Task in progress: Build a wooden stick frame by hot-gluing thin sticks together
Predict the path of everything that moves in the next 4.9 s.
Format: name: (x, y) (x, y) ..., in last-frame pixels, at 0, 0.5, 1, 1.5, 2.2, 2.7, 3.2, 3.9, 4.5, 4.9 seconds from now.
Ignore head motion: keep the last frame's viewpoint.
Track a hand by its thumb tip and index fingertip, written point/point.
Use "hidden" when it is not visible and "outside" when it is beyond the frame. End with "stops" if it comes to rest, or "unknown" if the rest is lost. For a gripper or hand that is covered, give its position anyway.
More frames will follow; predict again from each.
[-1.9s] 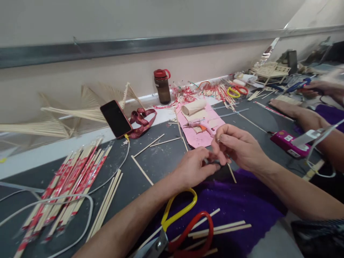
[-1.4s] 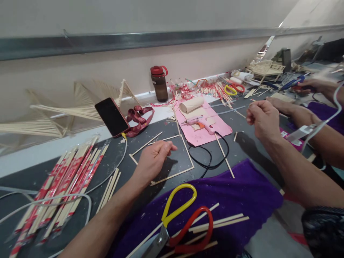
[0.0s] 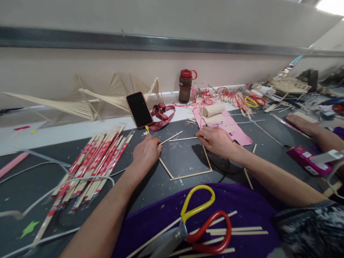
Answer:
L-shaped pair of glued wooden sticks: (160, 145) (160, 145) (159, 146) (164, 144) (169, 145) (165, 147) (163, 144) (158, 135) stops
left hand: (161, 145)/(160, 146) (159, 145)/(159, 147) (158, 147)/(160, 145) (167, 143)/(165, 141) (170, 147)/(169, 146) (164, 142)/(165, 141) (165, 140)/(163, 137) (156, 129)/(152, 127) (157, 131)/(151, 127) (161, 134)/(157, 130)
right hand: (200, 138)/(198, 140) (187, 147)/(186, 148) (184, 151)/(185, 150) (171, 141)/(167, 138) (170, 142)/(166, 142) (185, 160)/(188, 163) (183, 164)/(185, 166) (184, 147)/(187, 153) (184, 149)/(185, 152) (183, 154)/(185, 155)

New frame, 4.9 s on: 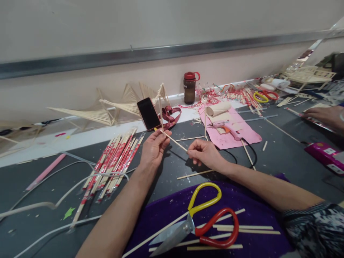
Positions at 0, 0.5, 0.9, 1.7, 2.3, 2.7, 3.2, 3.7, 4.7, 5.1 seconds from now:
L-shaped pair of glued wooden sticks: (164, 133) (163, 130) (162, 130) (158, 129) (166, 131) (169, 132) (170, 137) (171, 144) stops
left hand: (167, 134)/(164, 131) (171, 135)/(171, 136) (170, 134)/(171, 136) (166, 134)/(166, 135) (173, 138)/(172, 138) (177, 140)/(176, 140) (173, 137)/(170, 134) (175, 143)/(173, 141) (173, 144)/(173, 144) (171, 144)/(171, 146)
right hand: (188, 152)/(190, 153) (188, 154)/(190, 154) (188, 152)/(189, 150) (191, 124)/(181, 122) (182, 126)/(184, 129) (181, 153)/(185, 160) (177, 159)/(181, 166) (195, 141)/(193, 141) (190, 140)/(188, 141) (213, 128)/(214, 130)

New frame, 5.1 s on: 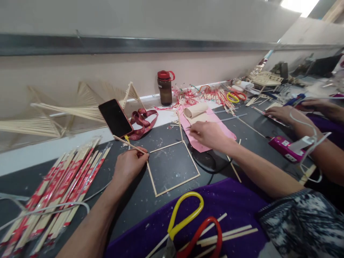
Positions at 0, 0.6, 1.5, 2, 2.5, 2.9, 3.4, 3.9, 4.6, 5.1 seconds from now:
pink hot glue gun: (205, 127) (205, 123) (217, 80) (175, 142) (162, 142) (162, 140) (162, 141) (161, 142) stops
right hand: (192, 133)/(193, 134) (206, 129)/(212, 126) (216, 100)/(222, 92) (183, 153)/(185, 148) (168, 150)/(167, 146) (167, 148)/(168, 143) (166, 150)/(168, 143) stops

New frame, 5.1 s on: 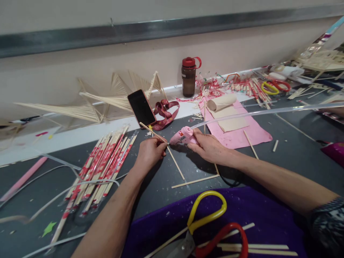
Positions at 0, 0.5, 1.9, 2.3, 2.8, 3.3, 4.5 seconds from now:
pink hot glue gun: (184, 135) (184, 135) (188, 135) (195, 125) (205, 129) (236, 120) (234, 124)
right hand: (189, 144)/(188, 136) (189, 144)/(188, 136) (193, 144)/(194, 141) (206, 127)/(204, 133) (227, 149)/(213, 139) (244, 128)/(241, 123) (187, 140)/(186, 140)

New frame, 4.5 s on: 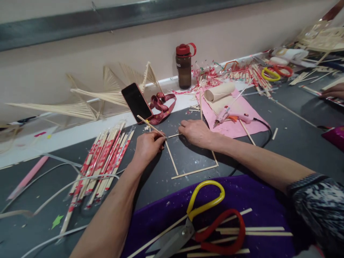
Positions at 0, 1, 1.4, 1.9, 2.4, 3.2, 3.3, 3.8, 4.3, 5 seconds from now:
thin wooden stick: (179, 134) (182, 134) (180, 135) (180, 135) (180, 136) (179, 135) (179, 135) (178, 136) (173, 136) (170, 137)
right hand: (185, 132)/(183, 133) (185, 134)/(182, 135) (182, 135)/(181, 136) (181, 135)/(180, 136) (182, 135)/(180, 136) (181, 135)/(181, 137) (181, 136)/(181, 137) (181, 136)/(179, 137) stops

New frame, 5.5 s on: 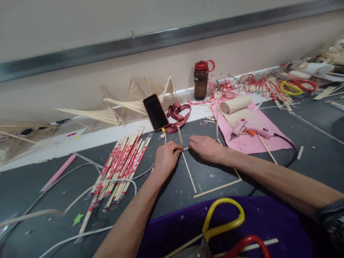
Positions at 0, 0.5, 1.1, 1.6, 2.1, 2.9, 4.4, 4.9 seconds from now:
right hand: (195, 148)/(192, 148) (194, 149)/(192, 150) (187, 151)/(178, 145) (192, 145)/(189, 146) (192, 148)/(192, 148) (192, 147)/(190, 147) (192, 150)/(193, 151) (192, 151)/(192, 151)

